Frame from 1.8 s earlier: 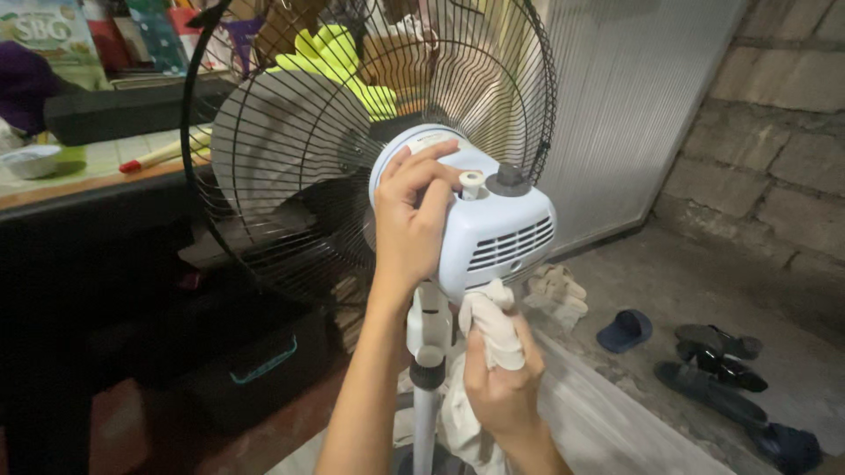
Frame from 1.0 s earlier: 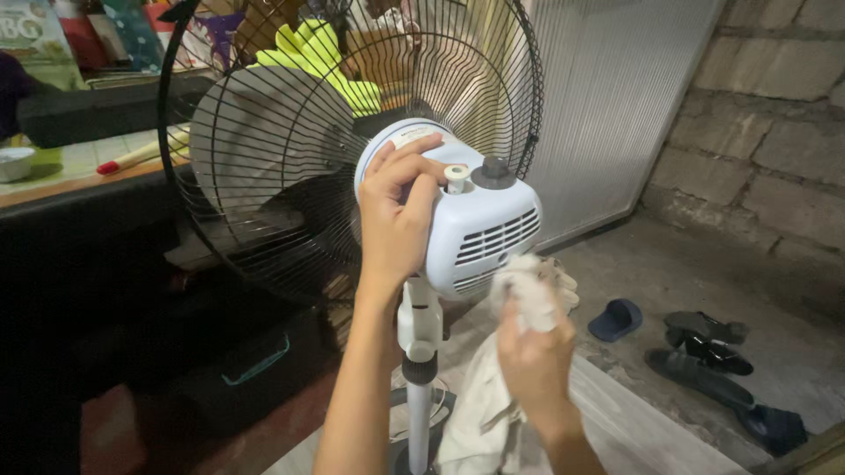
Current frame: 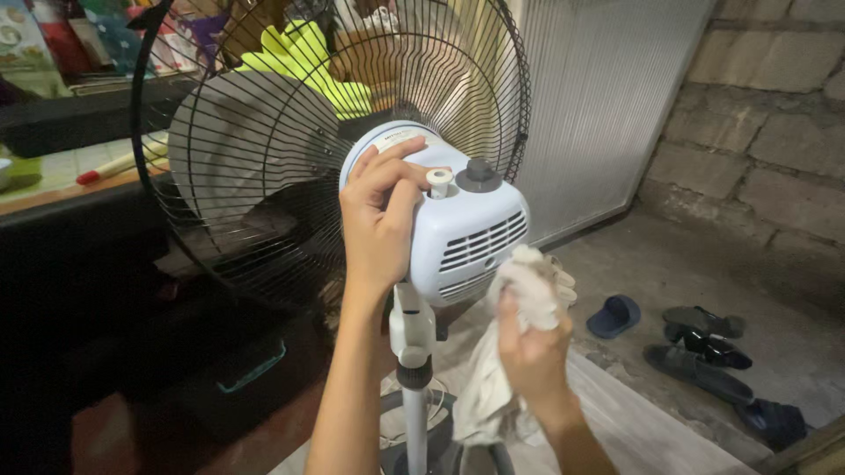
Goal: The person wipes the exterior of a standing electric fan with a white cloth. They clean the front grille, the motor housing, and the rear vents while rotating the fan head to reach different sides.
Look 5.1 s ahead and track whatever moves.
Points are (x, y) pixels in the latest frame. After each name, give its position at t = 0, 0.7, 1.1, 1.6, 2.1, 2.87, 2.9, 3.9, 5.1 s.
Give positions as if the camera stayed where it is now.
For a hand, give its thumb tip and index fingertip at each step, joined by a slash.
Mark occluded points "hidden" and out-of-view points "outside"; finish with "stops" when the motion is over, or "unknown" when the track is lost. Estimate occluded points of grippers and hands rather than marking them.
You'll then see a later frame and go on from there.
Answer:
white cloth: (504, 340) (506, 343) (503, 345) (502, 337) (507, 343) (492, 347) (498, 347) (487, 352) (469, 372)
right hand: (514, 293)/(512, 272) (505, 294)/(507, 277) (511, 297)/(510, 278) (514, 287)/(514, 270) (512, 286)/(512, 268) (501, 299)/(498, 284) (501, 298)/(497, 284) (488, 309)/(482, 285) (466, 330)/(466, 303)

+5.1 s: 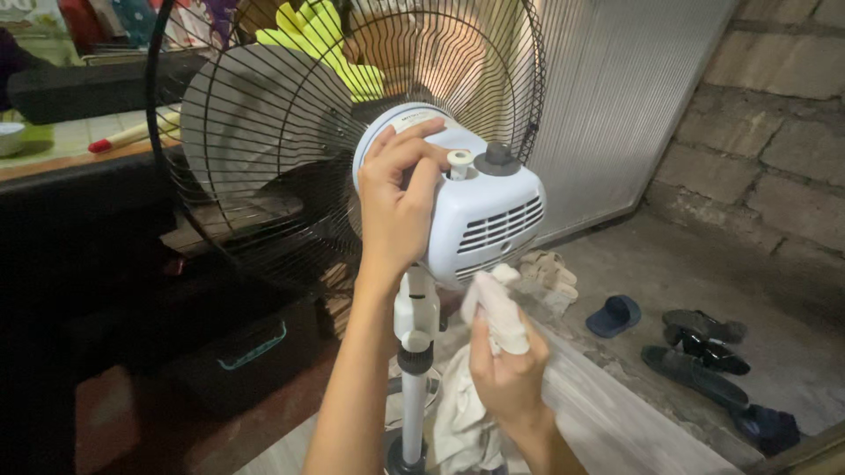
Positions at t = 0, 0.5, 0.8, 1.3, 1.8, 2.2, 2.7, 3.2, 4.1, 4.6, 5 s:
white cloth: (475, 359) (477, 343) (477, 347) (486, 355) (481, 348) (495, 355) (494, 345) (503, 343) (546, 377) (542, 370) (487, 324)
right hand: (473, 317)/(475, 291) (479, 311)/(481, 287) (474, 308)/(476, 284) (488, 301)/(490, 280) (480, 309)/(484, 289) (503, 301)/(503, 275) (506, 296)/(507, 273) (516, 285)/(517, 263) (565, 305)/(538, 292) (555, 312)/(542, 276) (473, 321)/(487, 293)

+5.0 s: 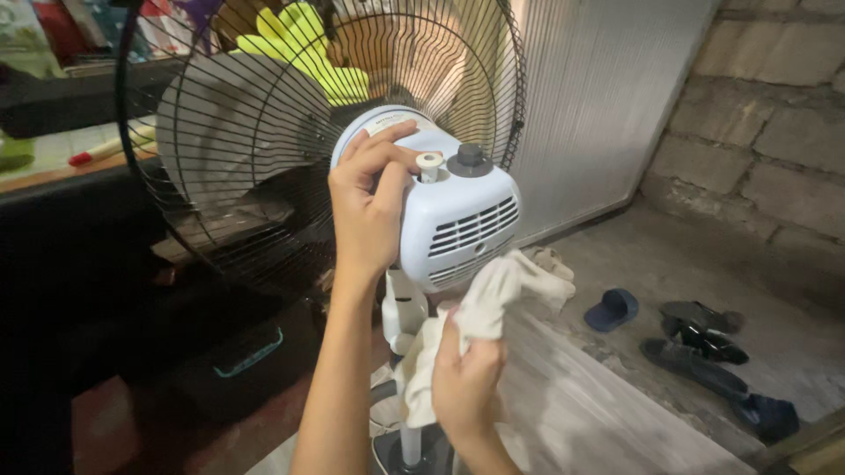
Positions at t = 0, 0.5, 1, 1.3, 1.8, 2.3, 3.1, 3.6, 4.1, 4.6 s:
white cloth: (473, 325) (493, 309) (511, 296) (495, 328) (484, 334) (482, 342) (483, 341) (476, 343) (494, 349) (444, 357)
right hand: (458, 322)/(471, 294) (476, 309)/(503, 265) (501, 290)/(515, 255) (503, 294)/(508, 261) (480, 309)/(499, 277) (487, 302)/(492, 276) (493, 306)/(496, 278) (484, 315)/(494, 283) (493, 313)/(495, 289) (435, 345)/(452, 306)

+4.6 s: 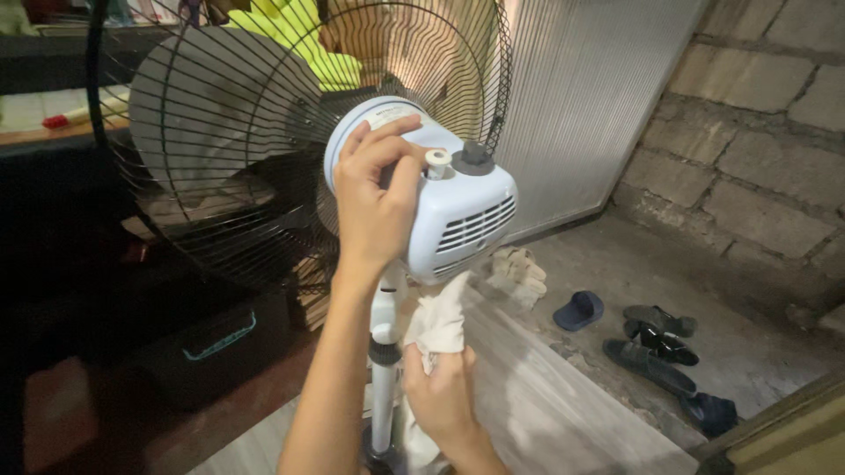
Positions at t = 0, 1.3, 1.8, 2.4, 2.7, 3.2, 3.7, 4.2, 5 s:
white cloth: (433, 343) (457, 360) (455, 324) (444, 337) (433, 325) (432, 325) (423, 332) (440, 334) (452, 353)
right hand: (425, 331)/(443, 293) (477, 295)/(493, 295) (446, 324)/(457, 321) (437, 326)/(448, 304) (409, 328)/(419, 324) (424, 336)/(430, 321) (401, 353)/(410, 339) (441, 320)/(451, 314) (469, 298)/(474, 281)

